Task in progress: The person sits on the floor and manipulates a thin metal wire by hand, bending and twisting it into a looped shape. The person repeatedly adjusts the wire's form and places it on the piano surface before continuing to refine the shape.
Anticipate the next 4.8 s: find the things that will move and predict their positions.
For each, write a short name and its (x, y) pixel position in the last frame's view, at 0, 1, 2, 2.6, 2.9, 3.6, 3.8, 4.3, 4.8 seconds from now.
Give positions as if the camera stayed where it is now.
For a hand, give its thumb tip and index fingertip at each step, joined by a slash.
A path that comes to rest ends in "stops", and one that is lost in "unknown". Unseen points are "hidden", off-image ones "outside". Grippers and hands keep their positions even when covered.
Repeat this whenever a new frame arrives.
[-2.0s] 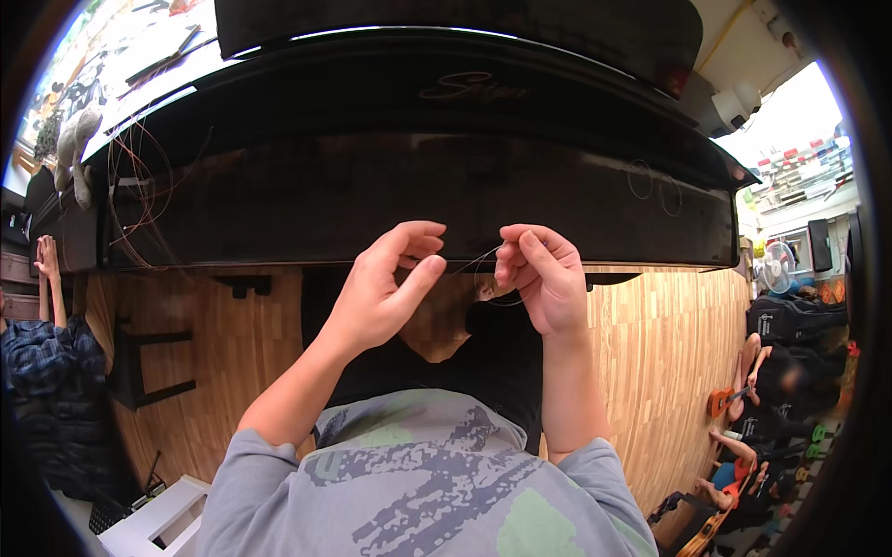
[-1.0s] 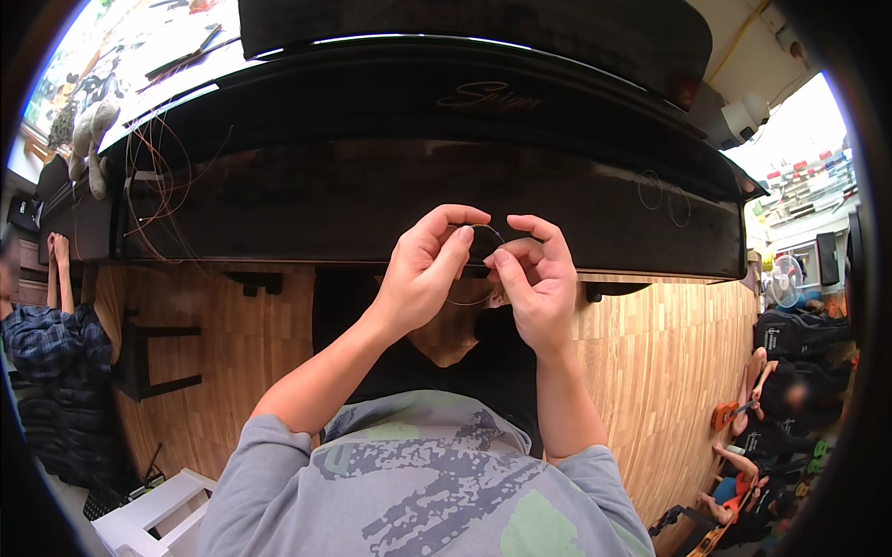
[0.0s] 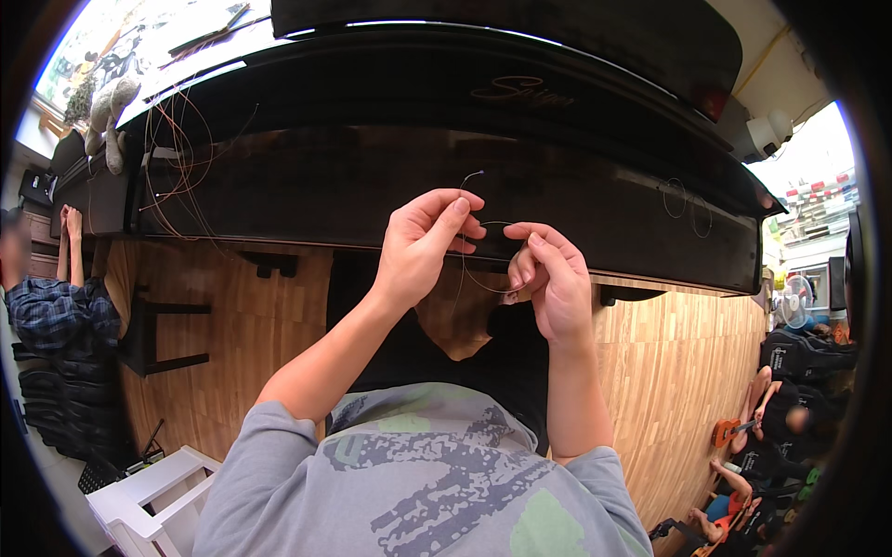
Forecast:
thin silver metal wire: (491, 253) (476, 241) (526, 259) (493, 228) (511, 258) (485, 249) (478, 251) (478, 245) (487, 256)
left hand: (461, 199)/(477, 196) (435, 187)/(459, 180) (509, 275)/(528, 248) (482, 212)/(490, 218) (506, 248)/(512, 256) (464, 199)/(477, 227) (461, 197)/(469, 227) (436, 193)/(446, 226) (423, 184)/(435, 219)
right hand: (536, 237)/(512, 227) (514, 247)/(495, 252) (465, 273)/(460, 262) (497, 307)/(506, 292) (528, 246)/(527, 236) (520, 246)/(505, 247) (509, 250)/(495, 254) (506, 282)/(518, 291) (518, 279)/(501, 286)

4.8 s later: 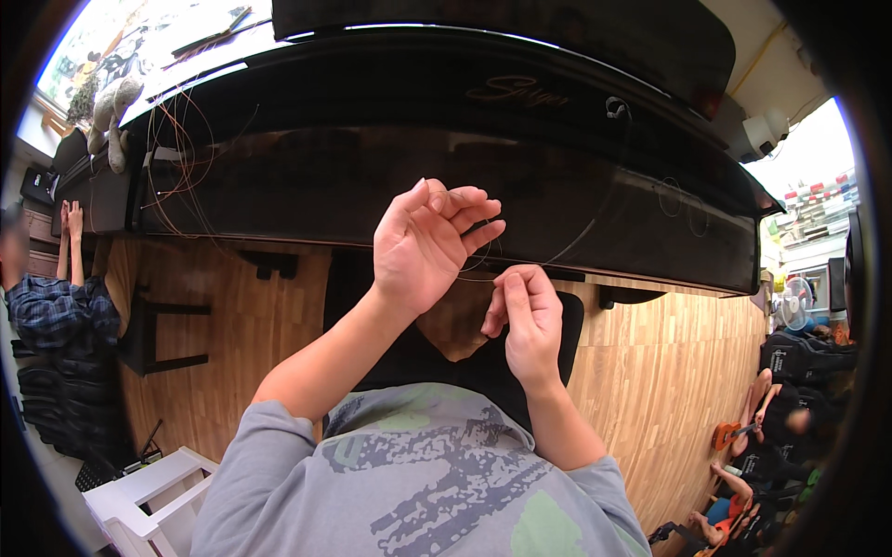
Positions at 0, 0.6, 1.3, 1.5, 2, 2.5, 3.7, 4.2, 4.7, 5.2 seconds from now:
thin silver metal wire: (481, 253) (488, 245) (485, 244) (479, 248) (480, 242) (508, 250) (477, 254) (484, 263) (472, 261) (477, 259)
left hand: (418, 183)/(429, 216) (443, 197)/(457, 226) (451, 201)/(469, 228) (446, 204)/(459, 231) (448, 208)/(456, 236) (480, 319)/(470, 294) (449, 213)/(465, 235) (455, 239)/(473, 248) (454, 216)/(460, 238) (451, 219)/(451, 240)
right hand: (512, 277)/(496, 284) (504, 253)/(510, 238) (490, 256)/(498, 242) (494, 255)/(490, 244) (517, 237)/(507, 249) (546, 228)/(539, 249) (515, 233)/(497, 225) (521, 232)/(503, 227) (511, 234)/(488, 238) (523, 234)/(507, 248)

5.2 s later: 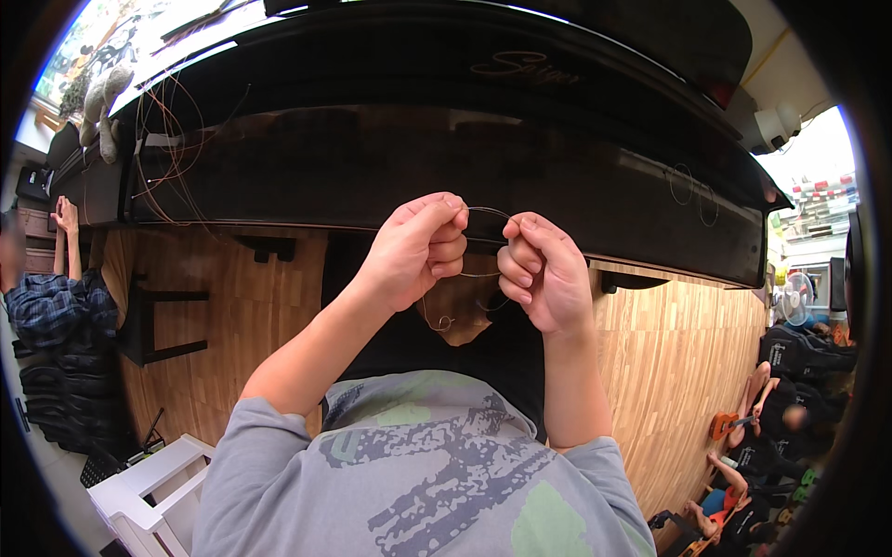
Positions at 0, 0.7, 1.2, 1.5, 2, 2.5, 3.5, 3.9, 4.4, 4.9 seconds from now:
thin silver metal wire: (482, 244) (491, 257) (481, 273) (483, 275) (490, 269) (492, 259) (491, 247) (486, 246) (490, 267) (500, 271)
left hand: (455, 201)/(455, 223) (465, 224)/(479, 241) (474, 224)/(469, 251) (480, 229)/(476, 252) (484, 219)/(474, 240) (486, 217)/(476, 237) (476, 195)/(469, 221) (471, 194)/(462, 221) (473, 224)/(470, 249) (474, 220)/(475, 248)
right hand: (531, 218)/(514, 232) (526, 225)/(511, 236) (508, 245)/(492, 255) (508, 247)/(491, 252) (529, 252)/(521, 245) (542, 251)/(534, 253) (523, 245)/(530, 244) (531, 246)/(523, 234) (518, 257)/(512, 255) (543, 278)/(521, 262)

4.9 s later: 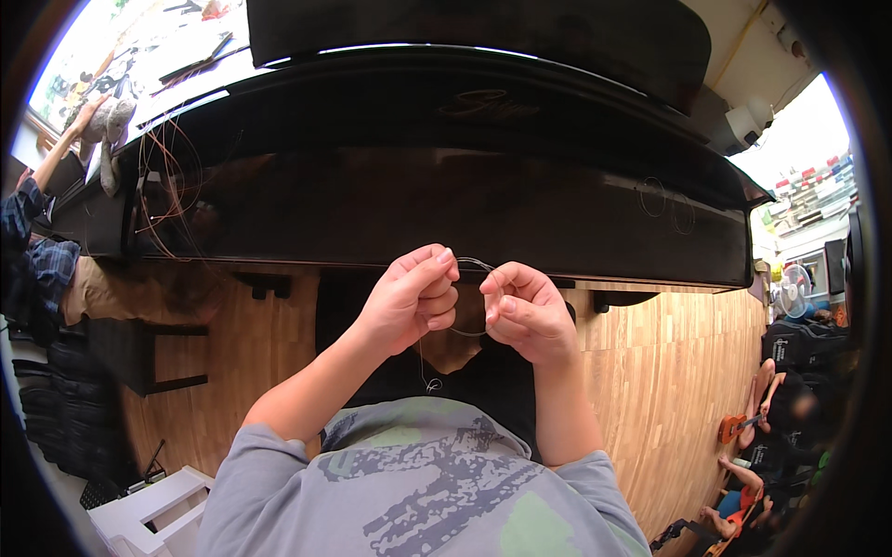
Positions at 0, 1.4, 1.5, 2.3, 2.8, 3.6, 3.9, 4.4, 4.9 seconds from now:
thin silver metal wire: (468, 295) (457, 273) (459, 271) (459, 284) (450, 294) (453, 294) (448, 291) (447, 297) (447, 438)
left hand: (443, 250)/(446, 275) (425, 236)/(441, 249) (425, 237)/(443, 248) (404, 266)/(413, 266) (453, 298)/(460, 278) (450, 269)/(448, 276) (451, 252)/(450, 263) (441, 262)/(441, 278) (425, 437)/(415, 432)
right hand: (508, 298)/(487, 285) (504, 250)/(495, 263) (505, 248)/(496, 260) (488, 255)/(481, 268) (456, 285)/(452, 293) (494, 263)/(485, 274) (484, 287)/(468, 286) (482, 303)/(473, 302) (467, 449)/(473, 442)

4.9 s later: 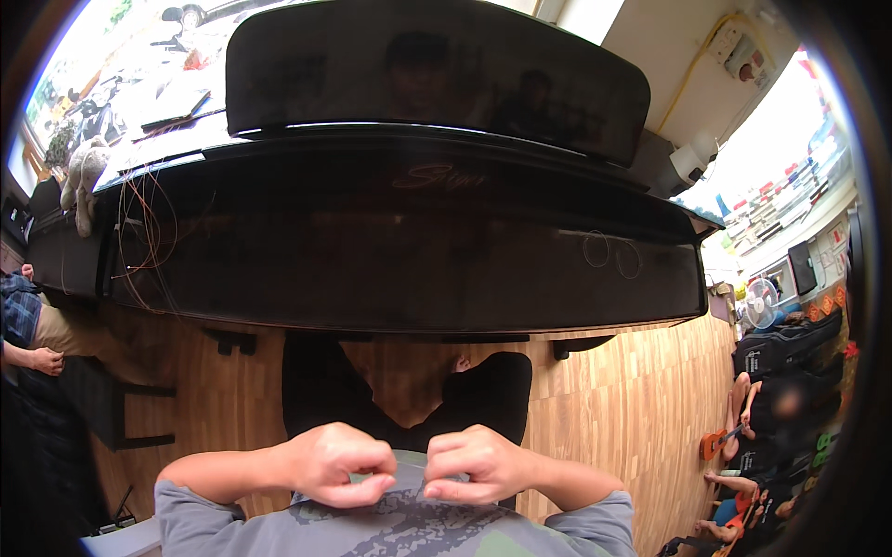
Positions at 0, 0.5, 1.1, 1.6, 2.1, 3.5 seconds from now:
thin silver metal wire: (408, 482) (410, 521) (423, 518) (431, 528) (424, 510) (409, 395)
left hand: (389, 482)/(379, 478) (384, 530)/(378, 523) (401, 524)/(389, 516) (408, 530)/(403, 525) (406, 508)/(391, 504) (396, 378)/(377, 392)
right hand: (428, 491)/(433, 485) (436, 535)/(460, 520) (445, 527)/(471, 515) (448, 538)/(474, 525) (443, 516)/(467, 510) (416, 429)/(412, 432)

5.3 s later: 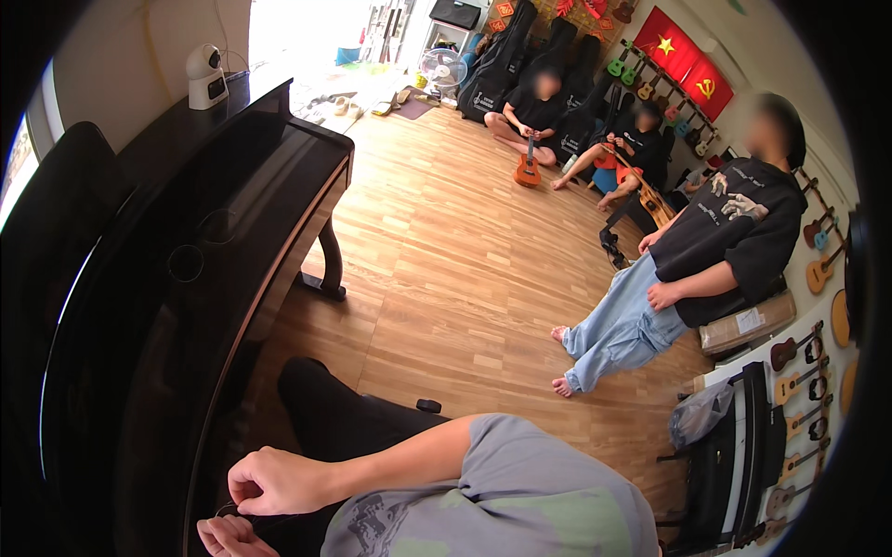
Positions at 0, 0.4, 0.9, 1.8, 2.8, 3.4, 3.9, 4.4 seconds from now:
thin silver metal wire: (231, 512) (232, 509) (224, 501) (245, 500) (243, 503) (242, 501) (215, 461) (208, 451)
left hand: (206, 517)/(230, 542) (208, 513)/(231, 538) (195, 507)/(224, 531) (222, 510)/(236, 515) (209, 507)/(230, 518) (211, 499)/(230, 509) (207, 480)/(209, 463) (219, 488)/(218, 482)
right hand: (245, 508)/(249, 503) (242, 502)/(249, 499) (241, 497)/(241, 491) (245, 491)/(256, 487) (250, 501)/(251, 496) (244, 488)/(247, 485) (219, 439)/(216, 437) (217, 427)/(218, 429)

